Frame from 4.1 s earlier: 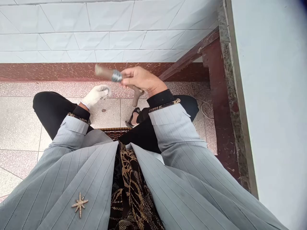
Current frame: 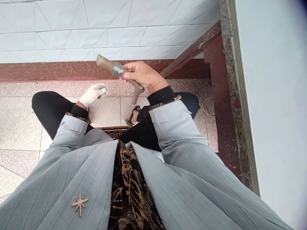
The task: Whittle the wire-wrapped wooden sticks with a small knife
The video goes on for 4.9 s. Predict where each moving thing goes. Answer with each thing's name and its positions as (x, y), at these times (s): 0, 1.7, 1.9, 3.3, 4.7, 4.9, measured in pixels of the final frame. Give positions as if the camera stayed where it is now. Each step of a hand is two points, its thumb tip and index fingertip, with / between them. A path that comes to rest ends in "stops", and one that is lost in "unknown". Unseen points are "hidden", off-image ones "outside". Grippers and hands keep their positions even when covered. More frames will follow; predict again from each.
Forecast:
crooked wire-wrapped wooden stick: (124, 72) hidden (125, 65) (127, 68) (115, 83) (117, 79)
straight reddish-brown wooden stick: hidden (97, 103) (104, 95) (101, 104) (107, 109) (106, 100)
left hand: (108, 91)/(107, 94) (106, 89)/(105, 91) (107, 92)/(107, 95) (108, 97)/(107, 100) (105, 96)/(109, 93) (109, 95)/(114, 88)

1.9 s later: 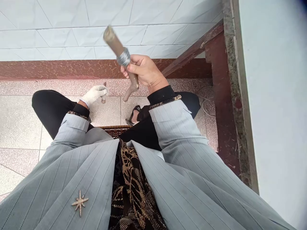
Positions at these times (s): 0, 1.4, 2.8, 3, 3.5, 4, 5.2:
crooked wire-wrapped wooden stick: (126, 63) (128, 67) (116, 82) (117, 78) (124, 78) (124, 108) (116, 91)
straight reddish-brown wooden stick: (104, 94) (102, 103) (107, 108) (107, 99) (112, 111) (104, 111) (117, 110)
left hand: (108, 91)/(107, 94) (109, 96)/(108, 99) (105, 95)/(110, 92) (110, 94)/(115, 87) (110, 101)/(113, 100) (102, 99)/(107, 101) (106, 105)/(109, 106)
right hand: (124, 68)/(123, 66) (124, 71)/(122, 69) (113, 86)/(112, 84) (111, 79)/(114, 82) (121, 81)/(120, 79) (129, 111)/(125, 109) (112, 92)/(112, 94)

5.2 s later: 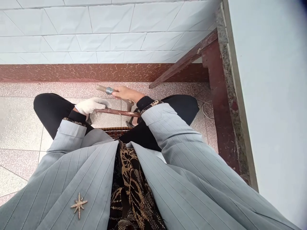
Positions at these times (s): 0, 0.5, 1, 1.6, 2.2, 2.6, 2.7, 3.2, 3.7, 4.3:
crooked wire-wrapped wooden stick: (117, 94) (113, 103) (112, 108) (110, 112) (110, 115) (110, 116) (110, 116) (109, 114) (107, 115) (106, 113)
straight reddish-brown wooden stick: (118, 112) (116, 109) (120, 98) (125, 93) (123, 103) (123, 102) (122, 102) (124, 92) (127, 98) (119, 104)
left hand: (106, 108)/(109, 108) (107, 106)/(109, 105) (113, 102)/(116, 103) (112, 102)/(113, 102) (110, 99)/(110, 102) (109, 98)/(109, 101) (109, 99)/(108, 101) (113, 103)/(111, 105) (110, 102)/(111, 104) (109, 100)/(110, 101)
right hand: (112, 94)/(112, 96) (108, 109)/(115, 113) (111, 96)/(114, 102) (116, 92)/(118, 93) (113, 107)/(115, 108) (112, 107)/(112, 106) (112, 107)/(113, 106) (117, 92)/(118, 94) (118, 98)/(120, 97) (112, 108)/(111, 108)

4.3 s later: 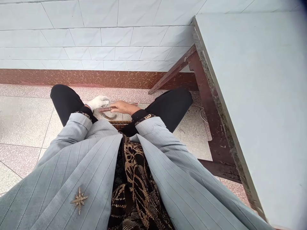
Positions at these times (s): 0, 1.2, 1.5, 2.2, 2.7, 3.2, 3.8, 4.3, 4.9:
straight reddish-brown wooden stick: (118, 107) (118, 103) (122, 96) (121, 106) (125, 88) (124, 103) (124, 97) (126, 100) (119, 95)
left hand: (109, 103)/(110, 104) (111, 103)/(111, 105) (112, 109)/(111, 111) (110, 102)/(110, 103) (112, 106)/(112, 109) (108, 100)/(110, 100) (112, 112)/(113, 115) (112, 106)/(112, 108) (111, 105)/(112, 109)
right hand: (111, 111)/(111, 111) (112, 106)/(114, 107) (118, 96)/(117, 98) (117, 109)/(113, 109) (122, 90)/(120, 89) (119, 107)/(117, 107) (118, 97)/(116, 94) (118, 101)/(119, 99) (112, 96)/(110, 94)

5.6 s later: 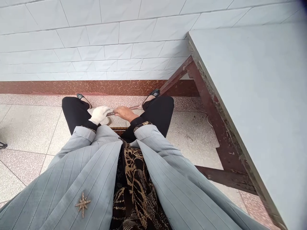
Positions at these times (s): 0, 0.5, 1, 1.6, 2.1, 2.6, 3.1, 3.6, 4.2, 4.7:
left hand: (108, 110)/(109, 111) (111, 113)/(111, 116) (110, 114)/(111, 114) (111, 115)/(111, 118) (111, 116)/(111, 117) (111, 118)/(112, 120) (112, 118)/(112, 120) (113, 114)/(113, 116) (112, 116)/(113, 119) (111, 115)/(111, 116)
right hand: (115, 114)/(114, 113) (115, 110)/(112, 106) (119, 114)/(116, 111) (117, 108)/(115, 103) (122, 119)/(118, 119) (119, 111)/(117, 107) (122, 117)/(120, 117) (121, 118)/(118, 117) (120, 109)/(119, 109) (122, 117)/(119, 115)

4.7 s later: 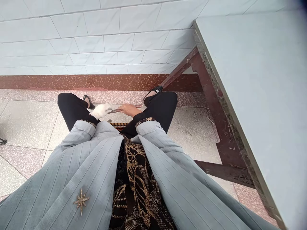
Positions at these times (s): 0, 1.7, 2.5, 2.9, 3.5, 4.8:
straight reddish-brown wooden stick: (124, 109) (119, 107) (126, 111) (124, 113) (123, 103) (123, 100)
right hand: (122, 112)/(118, 111) (116, 110)/(111, 105) (122, 114)/(121, 113) (122, 117)/(119, 117) (121, 105)/(116, 99) (122, 103)/(118, 97)

